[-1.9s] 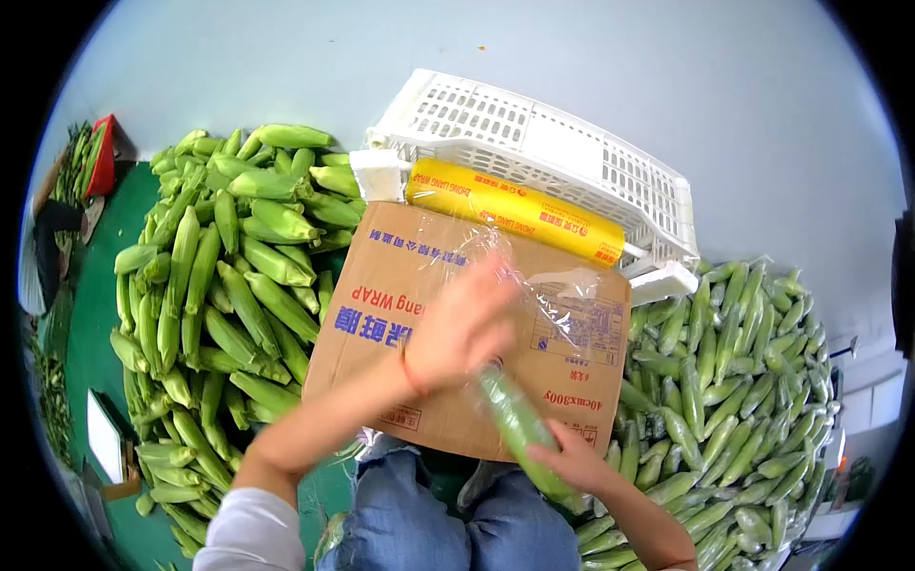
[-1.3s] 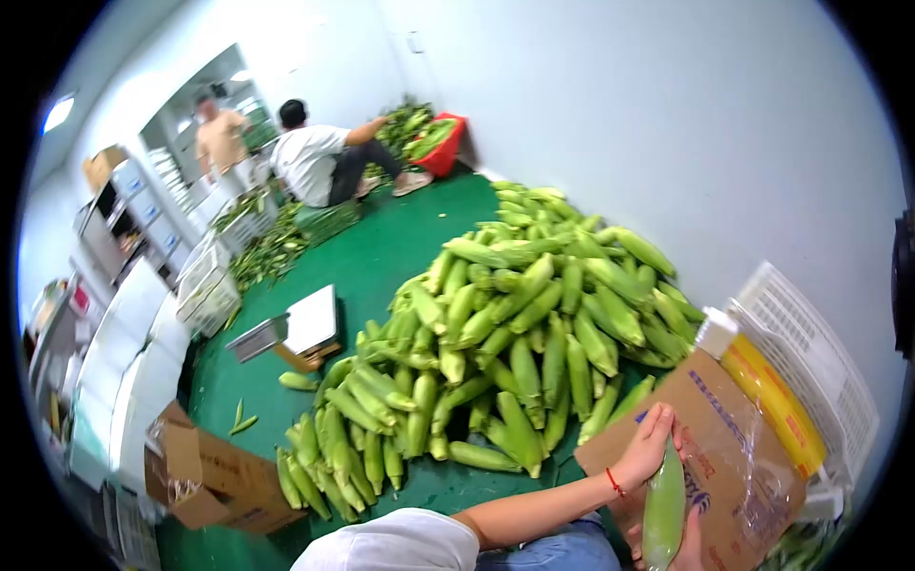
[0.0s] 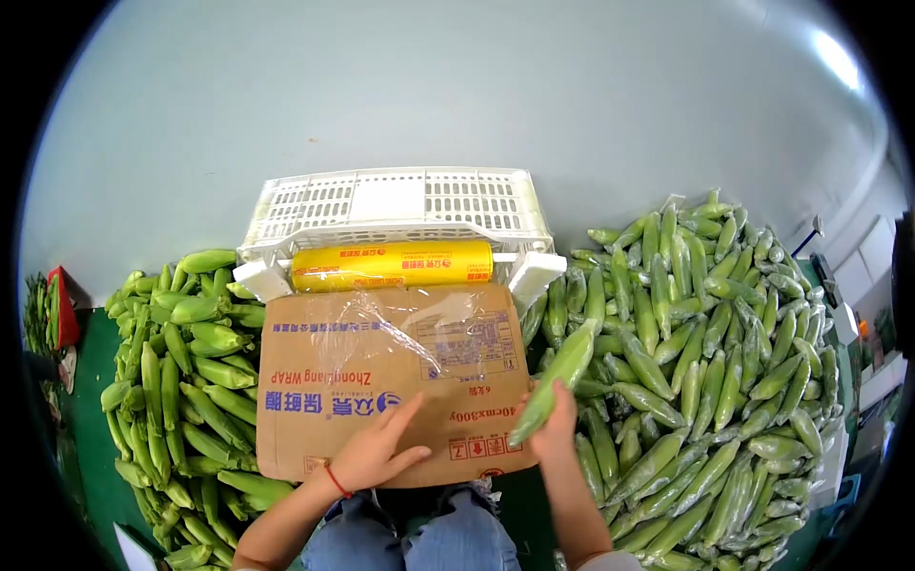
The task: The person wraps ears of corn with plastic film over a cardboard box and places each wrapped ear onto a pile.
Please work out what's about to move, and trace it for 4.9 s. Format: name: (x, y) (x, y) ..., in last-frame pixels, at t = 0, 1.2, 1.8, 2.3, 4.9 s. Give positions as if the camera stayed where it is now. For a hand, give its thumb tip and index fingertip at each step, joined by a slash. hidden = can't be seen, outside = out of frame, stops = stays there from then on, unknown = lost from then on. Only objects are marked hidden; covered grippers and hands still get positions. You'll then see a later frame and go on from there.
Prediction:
ear of corn in green husk: (555, 380) (559, 355) (550, 368) stops
yellow roll of plastic film: (392, 266) (392, 266) (392, 266) (372, 268) (380, 267)
left hand: (428, 452)/(418, 397) (404, 443)/(404, 421) (307, 360)/(306, 353) (243, 462)/(242, 456) unknown
right hand: (559, 382)/(543, 380) (578, 352)/(577, 333) (467, 355)/(469, 348) (529, 424)/(528, 424) unknown

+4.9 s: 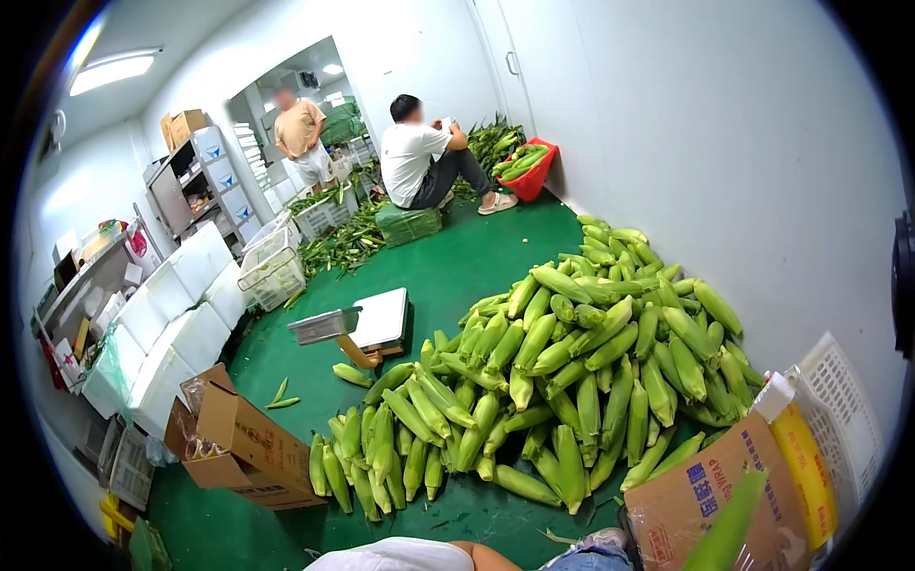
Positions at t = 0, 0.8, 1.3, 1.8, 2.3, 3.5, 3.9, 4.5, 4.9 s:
ear of corn in green husk: hidden (725, 495) outside (735, 548) outside outside (748, 567) outside outside

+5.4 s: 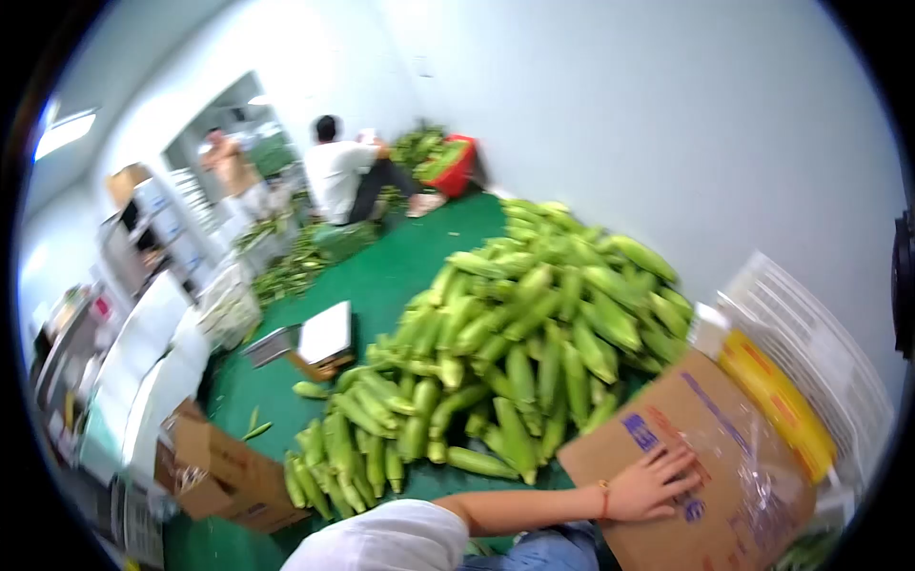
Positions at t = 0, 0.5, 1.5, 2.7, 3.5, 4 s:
right hand: (733, 570)/(754, 560) (709, 555)/(745, 536) (710, 544)/(729, 533) (746, 532)/(750, 531) (752, 531)/(756, 529) (782, 542)/(781, 542)

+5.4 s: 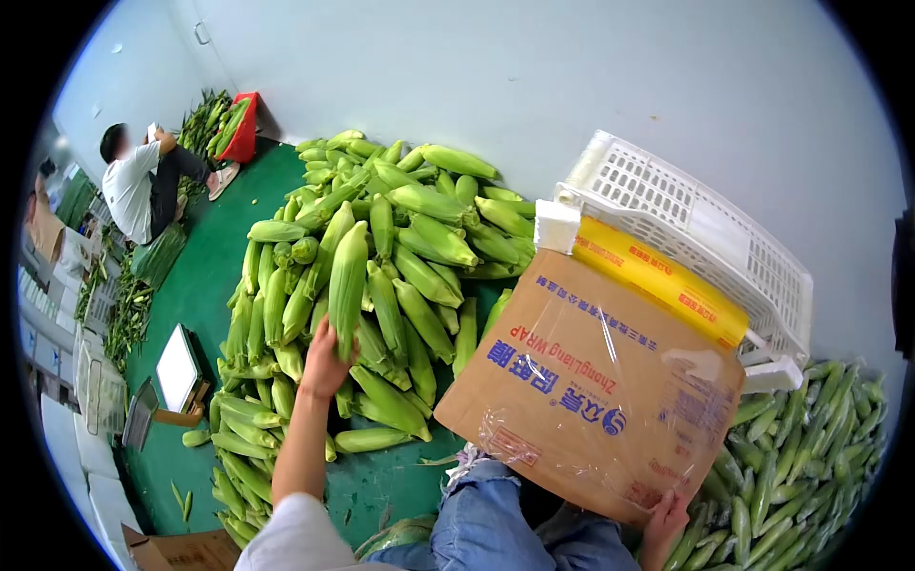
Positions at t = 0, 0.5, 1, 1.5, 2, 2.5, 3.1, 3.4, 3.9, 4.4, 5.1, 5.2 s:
ear of corn in green husk: (347, 285) (632, 456) (619, 404) (615, 454) (619, 437) (589, 444) (650, 443) (630, 438) (731, 451) (799, 426) hidden hidden
left hand: (331, 323)/(337, 309) (585, 461)/(624, 426) (545, 433)/(554, 414) (598, 457)/(594, 430) (609, 451)/(617, 412) (615, 360)/(634, 311) (663, 371)/(671, 331) (576, 371)/(583, 376) (659, 495)/(681, 434) (592, 441)/(611, 411) (532, 352)/(537, 354) (505, 413)/(510, 409)
right hand: (670, 493)/(669, 489) (664, 510)/(663, 509) (644, 416)/(663, 406) (634, 428)/(643, 442) (605, 464)/(628, 422) (603, 468)/(618, 431) (665, 430)/(590, 442) (670, 456)/(689, 425) (763, 451)/(766, 411) (791, 433)/(803, 439) (710, 457)/(709, 457) (691, 488)/(686, 495)

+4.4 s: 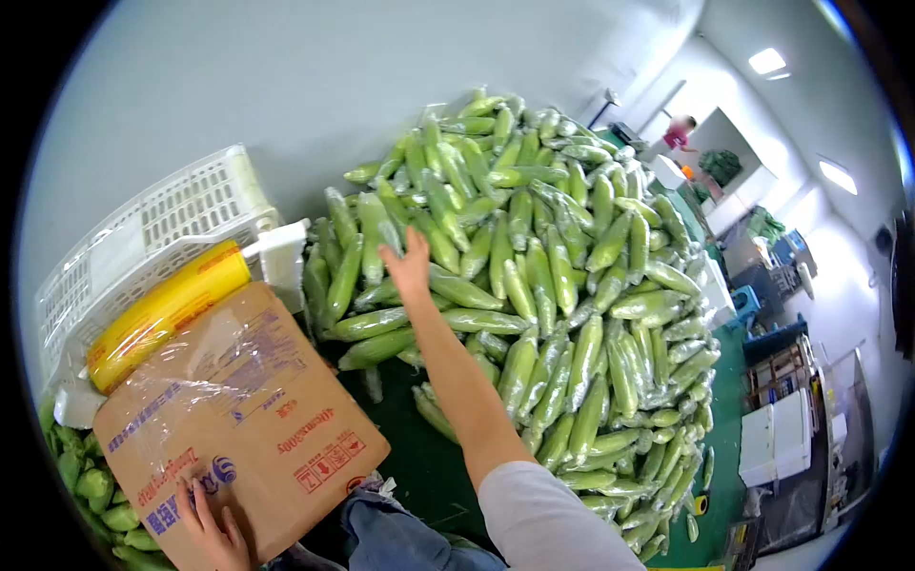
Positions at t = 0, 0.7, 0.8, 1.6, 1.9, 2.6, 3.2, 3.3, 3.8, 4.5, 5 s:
ear of corn in green husk: hidden hidden hidden hidden (230, 472) (207, 452) (181, 437) (181, 439) (286, 482) (233, 483) (275, 386)
left hand: (226, 507)/(198, 480) (143, 512)/(144, 511) (187, 562)/(183, 558) unknown
right hand: (379, 247)/(406, 228) (298, 391)/(302, 389) (334, 416)/(343, 421) (322, 452)/(327, 455) (304, 469)/(300, 455) (210, 441)/(219, 417) (201, 444)/(173, 407) (204, 453)/(185, 418) (269, 493)/(284, 488) (227, 446)/(220, 423) (259, 446)/(262, 382)

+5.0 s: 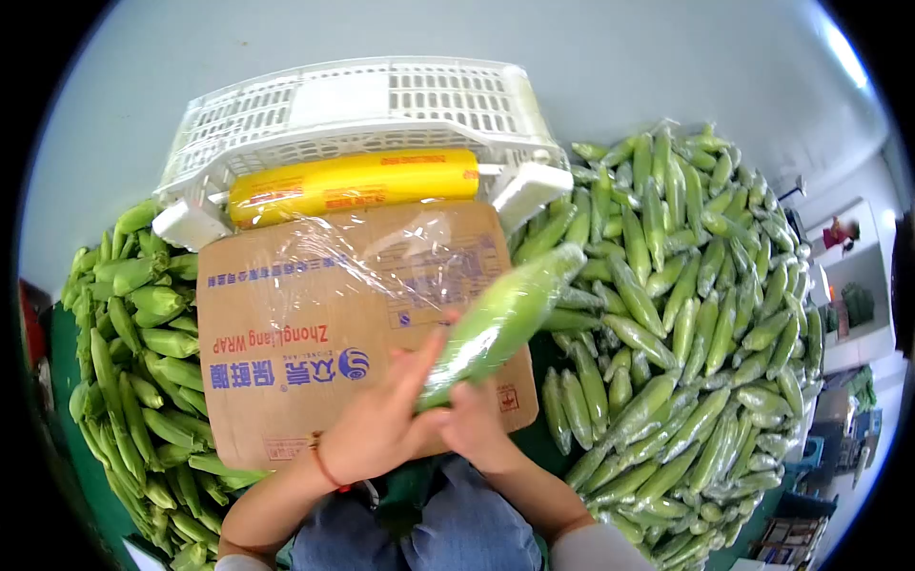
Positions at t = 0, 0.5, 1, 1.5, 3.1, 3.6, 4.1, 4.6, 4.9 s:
ear of corn in green husk: (104, 368) (104, 368) (104, 368) (104, 370) (355, 401) (344, 388) (312, 345) (301, 354) (291, 363)
left hand: (451, 425)/(443, 345) (265, 311)/(260, 283) (255, 473)/(253, 469) (120, 398)/(106, 402) (343, 418)/(318, 376) (344, 405)/(323, 369) (308, 294)/(311, 271) (431, 373)/(443, 339) (235, 390)/(163, 268)
right hand: (454, 378)/(471, 309) (459, 307)/(453, 275) (491, 413)/(493, 412) (473, 420)/(475, 422) (361, 378)/(393, 364) (367, 414)/(361, 361) (345, 363)/(328, 312) (400, 472)/(395, 424) (340, 440)/(343, 393)

